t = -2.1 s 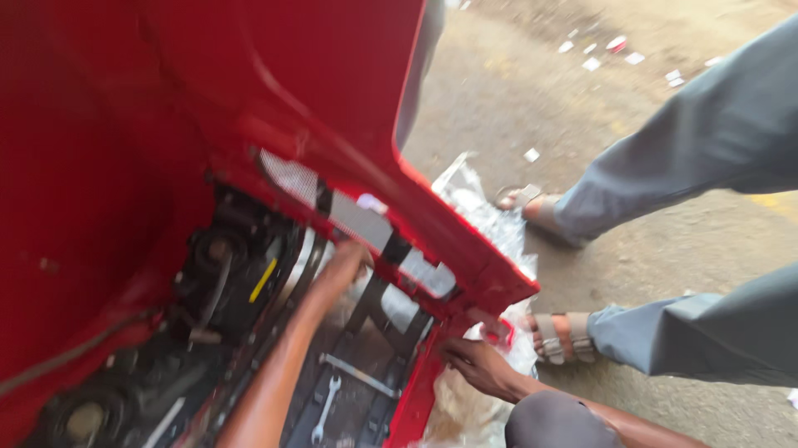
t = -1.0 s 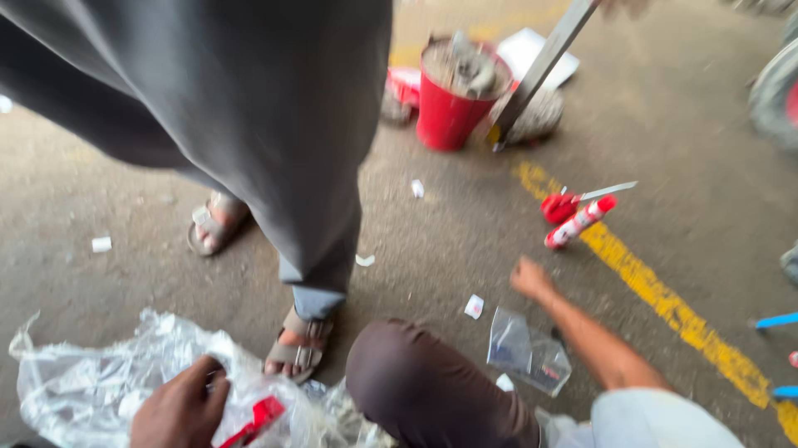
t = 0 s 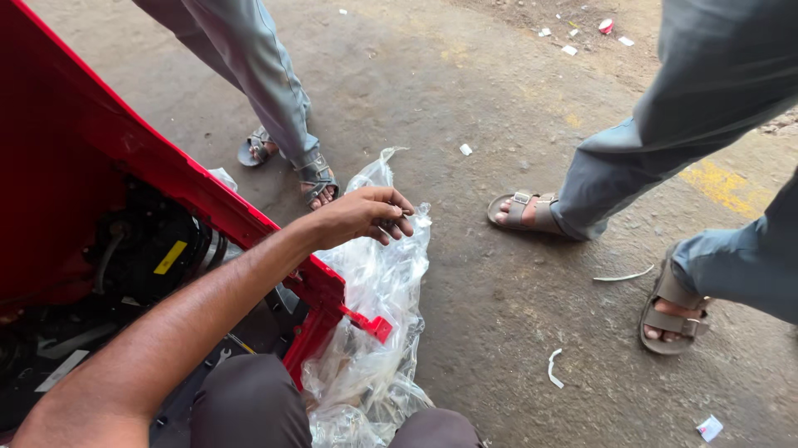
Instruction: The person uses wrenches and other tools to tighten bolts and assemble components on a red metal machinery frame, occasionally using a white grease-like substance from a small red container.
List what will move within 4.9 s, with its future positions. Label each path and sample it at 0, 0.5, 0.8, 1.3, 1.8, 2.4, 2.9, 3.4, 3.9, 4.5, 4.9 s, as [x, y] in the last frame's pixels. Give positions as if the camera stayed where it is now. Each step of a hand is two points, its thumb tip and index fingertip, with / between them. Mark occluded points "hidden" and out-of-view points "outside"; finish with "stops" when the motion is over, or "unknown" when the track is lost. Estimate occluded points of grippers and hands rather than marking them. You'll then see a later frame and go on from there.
red oil can with long spout: hidden hidden hidden [437, 339] [285, 329] [334, 319] [382, 318] [396, 311] stops
small metal bolt: [401, 215] [382, 219] [339, 227] hidden hidden [332, 287] [372, 273] [380, 275] stops
left hand: [397, 211]/[409, 214] [378, 215]/[389, 217] [330, 221]/[346, 228] [286, 309]/[297, 307] [276, 303]/[286, 297] [322, 288]/[336, 285] [360, 274]/[373, 272] [371, 272]/[382, 270] [374, 269]/[377, 268] stops
right hand: [619, 367]/[643, 368] [607, 395]/[623, 389] [560, 375]/[574, 367] [491, 364]/[506, 358] [394, 338]/[403, 353] [428, 341]/[432, 347] [457, 343]/[458, 352] [461, 342]/[462, 352] stops

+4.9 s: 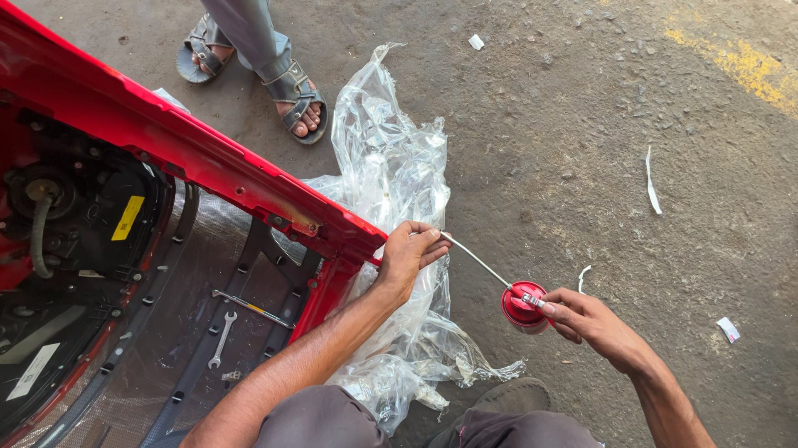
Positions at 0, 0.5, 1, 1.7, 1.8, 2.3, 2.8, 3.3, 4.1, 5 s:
red oil can with long spout: [525, 306] [527, 306] [526, 309] [477, 335] [469, 334] [416, 327] [391, 326] [382, 323] [385, 317] [412, 318]
small metal bolt: [440, 234] [441, 233] [441, 268] hidden hidden hidden hidden hidden [289, 276] [309, 282]
left hand: [432, 231]/[432, 231] [434, 234]/[433, 234] [433, 259]/[438, 266] [348, 296]/[352, 306] [331, 290]/[335, 297] [285, 270]/[289, 275] [309, 295]/[310, 287] [288, 284]/[292, 269] [291, 283]/[292, 271] [309, 287]/[308, 274]
right hand: [546, 302]/[540, 312] [548, 301]/[540, 310] [551, 307]/[541, 313] [500, 339]/[498, 339] [491, 337]/[490, 337] [436, 325]/[439, 326] [409, 324]/[413, 327] [398, 320]/[405, 322] [396, 309]/[406, 316] [420, 312]/[428, 316]

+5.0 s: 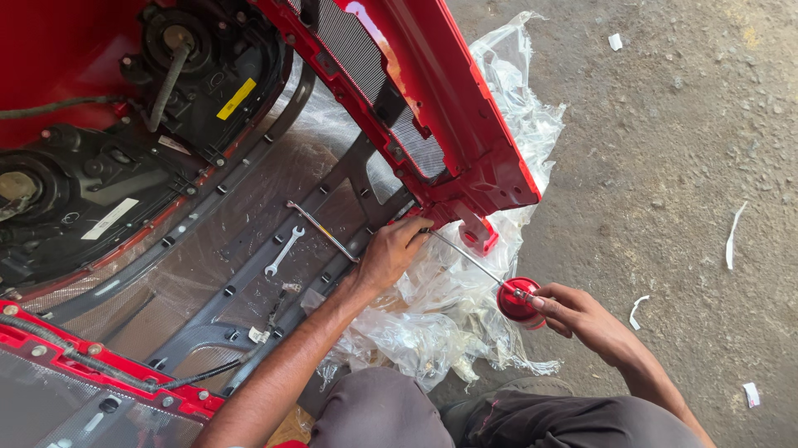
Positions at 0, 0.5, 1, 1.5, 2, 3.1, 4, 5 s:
red oil can with long spout: [520, 300] [524, 300] [523, 301] [536, 306] [594, 282] [548, 257] stops
small metal bolt: [426, 230] [430, 230] [430, 230] [433, 232] hidden [346, 195] [304, 149] hidden
left hand: [427, 235]/[428, 222] [428, 235]/[432, 222] [428, 234]/[431, 221] [434, 237]/[434, 224] [446, 252]/[437, 261] [336, 199]/[344, 192] [294, 157]/[298, 149] [295, 60]/[303, 46]
right hand: [534, 297]/[525, 304] [539, 298]/[531, 304] [539, 299]/[530, 304] [557, 306]/[548, 311] [630, 295]/[611, 294] [403, 270]/[407, 262] [327, 195]/[327, 197] [323, 112]/[323, 106]

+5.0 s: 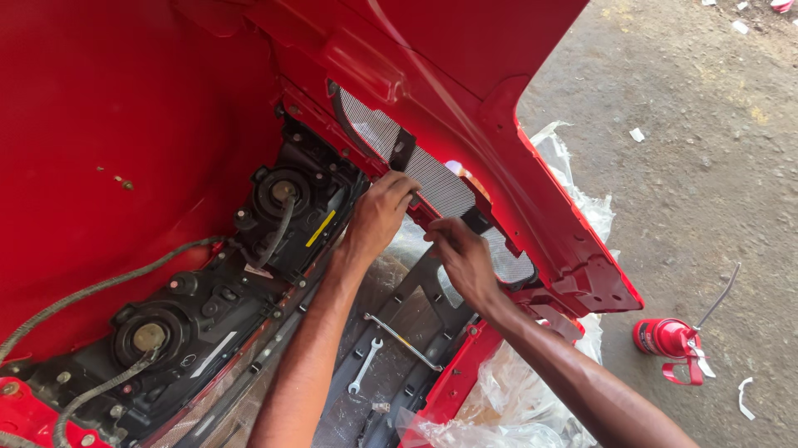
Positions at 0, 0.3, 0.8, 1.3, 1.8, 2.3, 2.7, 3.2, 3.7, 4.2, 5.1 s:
left hand: [410, 196]/[417, 184] [407, 197]/[418, 187] [412, 196]/[419, 182] [409, 194]/[413, 173] [399, 190]/[401, 172] [387, 202]/[395, 194] [390, 202]/[399, 195] [389, 201]/[400, 195] [391, 200]/[399, 194] [390, 199]/[400, 194] [395, 185]/[399, 190]
right hand: [436, 234]/[432, 228] [434, 231]/[431, 225] [429, 233]/[428, 226] [410, 211]/[414, 191] [409, 203]/[408, 187] [406, 208]/[403, 196] [412, 203]/[403, 190] [406, 195]/[415, 191] [405, 201]/[408, 193] [397, 194]/[411, 194] [404, 198]/[413, 193]

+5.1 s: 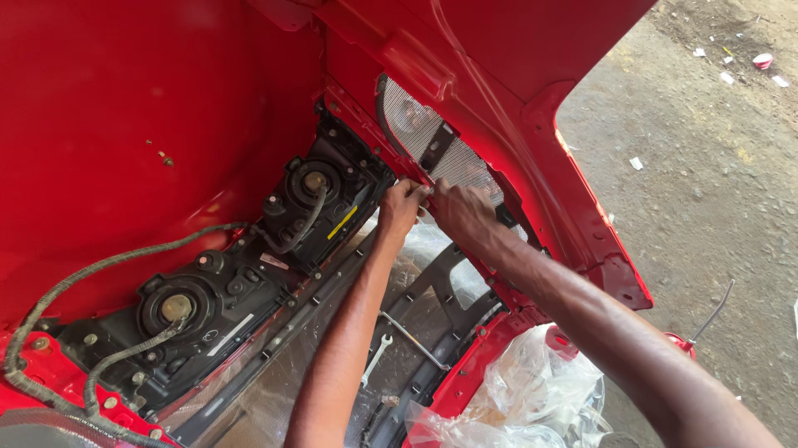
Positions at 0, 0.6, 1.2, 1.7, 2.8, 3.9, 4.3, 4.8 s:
small silver open-end wrench: [375, 360] [375, 360] [375, 360] [375, 360] hidden [484, 283] [478, 264] [491, 308]
left hand: [426, 186]/[429, 192] [428, 187]/[429, 193] [425, 187]/[427, 195] [424, 188]/[426, 196] [382, 338]/[380, 338] [492, 253]/[489, 259] [494, 257]/[487, 262] [483, 275]/[476, 283]
right hand: [435, 199]/[444, 195] [437, 197]/[443, 190] [435, 198]/[442, 193] [427, 204]/[438, 195] [407, 368]/[413, 370] [491, 276]/[478, 274] [486, 264]/[475, 259] [490, 298]/[484, 291]

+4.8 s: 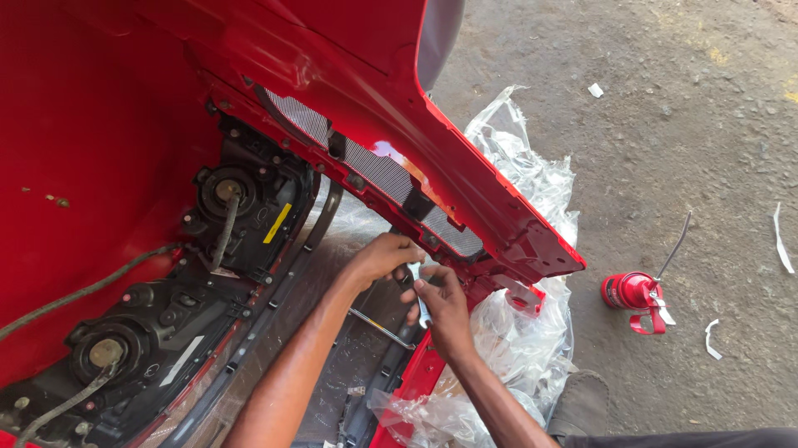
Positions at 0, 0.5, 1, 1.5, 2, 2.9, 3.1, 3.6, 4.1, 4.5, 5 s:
small silver open-end wrench: [419, 291] [409, 271] [404, 238] [406, 252] [441, 257] [400, 254] [401, 255] [417, 235] [416, 239] [430, 259] [431, 271]
left hand: [419, 255]/[416, 263] [398, 242]/[401, 247] [403, 220]/[410, 232] [393, 205]/[401, 219] [420, 232]/[426, 239] [418, 231]/[416, 242] [419, 237]/[410, 244] [424, 226]/[412, 227] [408, 218]/[399, 223] [420, 223]/[414, 224] [424, 235]/[419, 238]
right hand: [421, 280]/[417, 272] [413, 264]/[403, 261] [413, 236]/[402, 229] [424, 240]/[408, 236] [452, 264]/[447, 272] [405, 250]/[398, 252] [405, 252]/[399, 254] [419, 230]/[398, 223] [415, 232]/[404, 225] [440, 259]/[432, 259] [438, 279]/[432, 271]

